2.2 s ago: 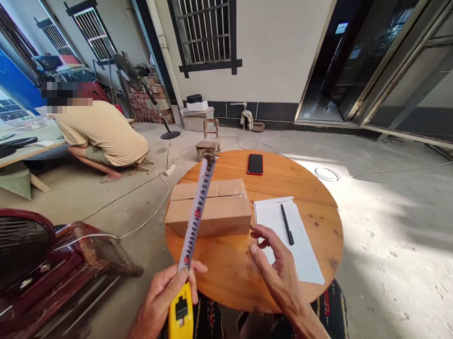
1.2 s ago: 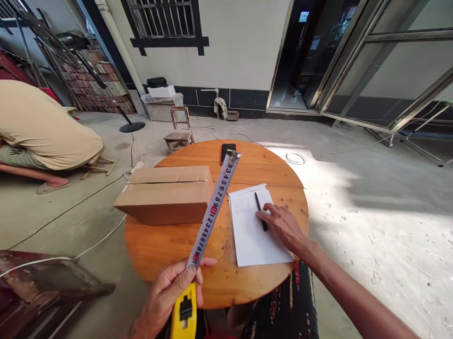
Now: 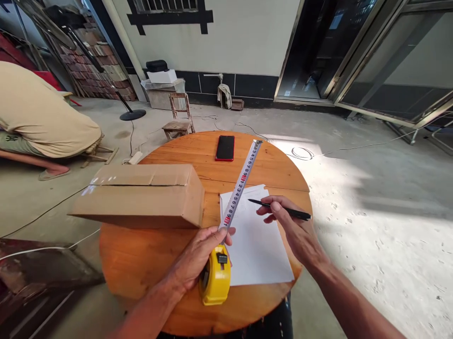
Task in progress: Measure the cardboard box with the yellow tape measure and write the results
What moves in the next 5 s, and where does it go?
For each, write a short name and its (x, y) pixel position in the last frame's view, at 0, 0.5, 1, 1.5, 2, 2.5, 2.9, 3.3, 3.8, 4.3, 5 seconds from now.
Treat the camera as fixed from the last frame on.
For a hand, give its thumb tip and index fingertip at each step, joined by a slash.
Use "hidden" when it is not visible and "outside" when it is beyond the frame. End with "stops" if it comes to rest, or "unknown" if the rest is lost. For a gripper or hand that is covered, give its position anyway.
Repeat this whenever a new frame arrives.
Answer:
yellow tape measure: (216, 274) (221, 256) (219, 253) stops
black pen: (281, 209) (266, 212) (265, 215) (262, 216) (263, 216) (265, 217) stops
left hand: (227, 227)/(229, 243) (229, 217)/(232, 232) stops
right hand: (276, 205)/(265, 205) (252, 208)/(249, 210) (250, 215)/(247, 217) stops

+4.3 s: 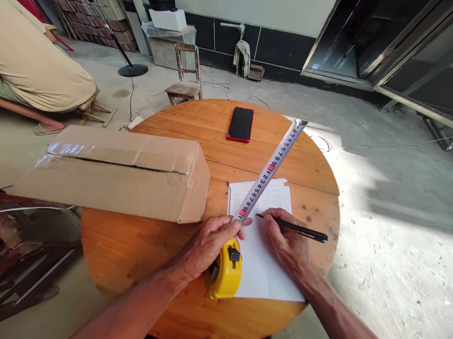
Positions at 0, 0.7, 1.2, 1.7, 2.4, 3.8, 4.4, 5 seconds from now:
yellow tape measure: (226, 267) (226, 267) (226, 267) (225, 267) (226, 267) (226, 269) (222, 277) outside
black pen: (293, 227) (292, 227) (297, 226) (294, 226) (298, 225) (292, 227) (267, 233) (267, 233)
left hand: (243, 221)/(243, 238) (243, 221)/(242, 238) (242, 222)/(242, 239) (242, 222)/(241, 239) (241, 221)/(242, 239) (241, 222)/(243, 239) (240, 231)/(240, 245) (216, 284)/(225, 294)
right hand: (267, 218)/(262, 218) (266, 219)/(262, 218) (270, 216)/(266, 217) (269, 217)/(265, 218) (272, 215)/(269, 217) (280, 213)/(274, 201) (292, 252)/(277, 230) (289, 274)/(286, 252)

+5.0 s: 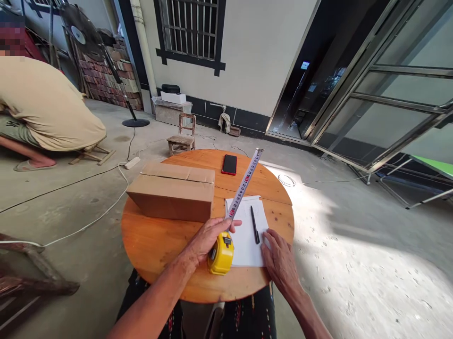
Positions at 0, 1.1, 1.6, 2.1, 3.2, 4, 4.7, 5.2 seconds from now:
yellow tape measure: (222, 253) outside outside outside (128, 236) (108, 247) (121, 253) (84, 290)
brown cardboard box: (173, 191) (173, 191) (173, 191) (173, 191) (181, 193) (181, 198) stops
left hand: (231, 219)/(234, 232) outside outside outside/(31, 319) (118, 207)/(131, 215) (121, 208)/(125, 216) (131, 218)/(132, 225) (114, 235)/(118, 251)

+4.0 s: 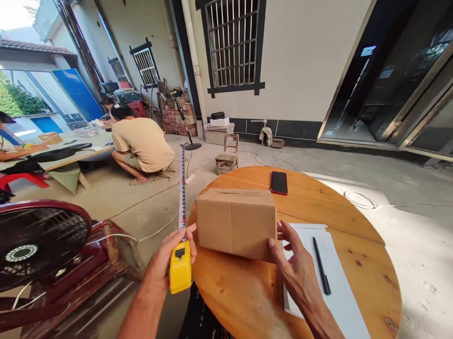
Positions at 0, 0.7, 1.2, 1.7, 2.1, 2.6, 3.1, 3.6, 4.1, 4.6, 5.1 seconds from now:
yellow tape measure: (180, 266) (188, 273) (166, 306) (144, 262) (159, 216) (166, 213) (162, 215) (149, 288) (161, 329) outside outside
left hand: (189, 230)/(191, 237) (195, 239)/(196, 245) (185, 255)/(187, 271) (187, 240)/(178, 259) (194, 214)/(185, 225) (192, 216)/(189, 219) (192, 213)/(187, 218) (188, 239)/(182, 258) (184, 276)/(187, 293) (193, 287)/(197, 300) (187, 279)/(192, 294)
right hand: (273, 240)/(279, 223) (273, 256)/(273, 240) (275, 260)/(279, 241) (282, 267)/(284, 246) (288, 256)/(284, 238) (282, 250)/(273, 231) (281, 251)/(275, 230) (269, 242)/(268, 219) (262, 235)/(257, 218) stops

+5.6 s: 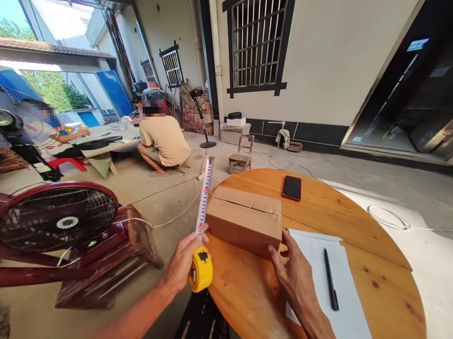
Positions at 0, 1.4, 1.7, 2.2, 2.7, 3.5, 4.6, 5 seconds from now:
yellow tape measure: (201, 269) (208, 277) (211, 279) (206, 274) (205, 222) (201, 244) (223, 293) (309, 332)
brown cardboard box: (243, 222) (250, 214) (250, 214) (250, 214) (248, 213) (251, 212) (237, 209) (237, 209)
black pen: (331, 280) (331, 280) (331, 280) (331, 280) (331, 280) (331, 280) (331, 280) (343, 291)
left hand: (204, 235)/(207, 241) (230, 242)/(228, 250) (231, 245)/(230, 253) (222, 232)/(223, 241) (217, 199)/(216, 204) (211, 219)/(211, 224) (246, 272)/(244, 285) (322, 281)/(319, 296)
right hand: (274, 247)/(280, 229) (278, 222)/(282, 214) (279, 223)/(283, 215) (280, 224)/(284, 216) (275, 217)/(277, 212) (282, 239)/(287, 217) (354, 294)/(332, 281) (349, 298)/(337, 295)

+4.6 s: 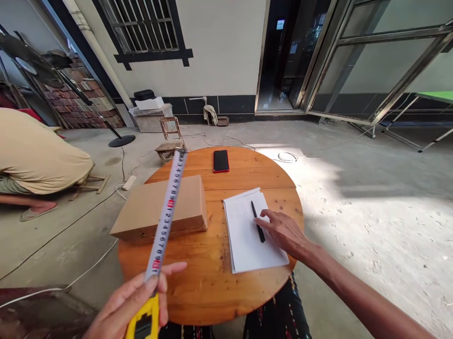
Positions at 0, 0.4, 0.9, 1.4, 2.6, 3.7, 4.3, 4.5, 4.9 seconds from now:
yellow tape measure: (144, 322) (235, 285) (235, 265) (244, 247) (240, 244) stops
black pen: (258, 221) (263, 227) (301, 214) (278, 204) (266, 206) (268, 206) stops
left hand: (172, 276)/(176, 288) (240, 236)/(242, 247) (241, 230)/(240, 238) (246, 217)/(247, 225) (242, 215)/(245, 223) stops
right hand: (269, 224)/(257, 223) (267, 229)/(262, 231) (292, 212)/(286, 214) (262, 204)/(261, 206) (255, 209)/(253, 213) stops

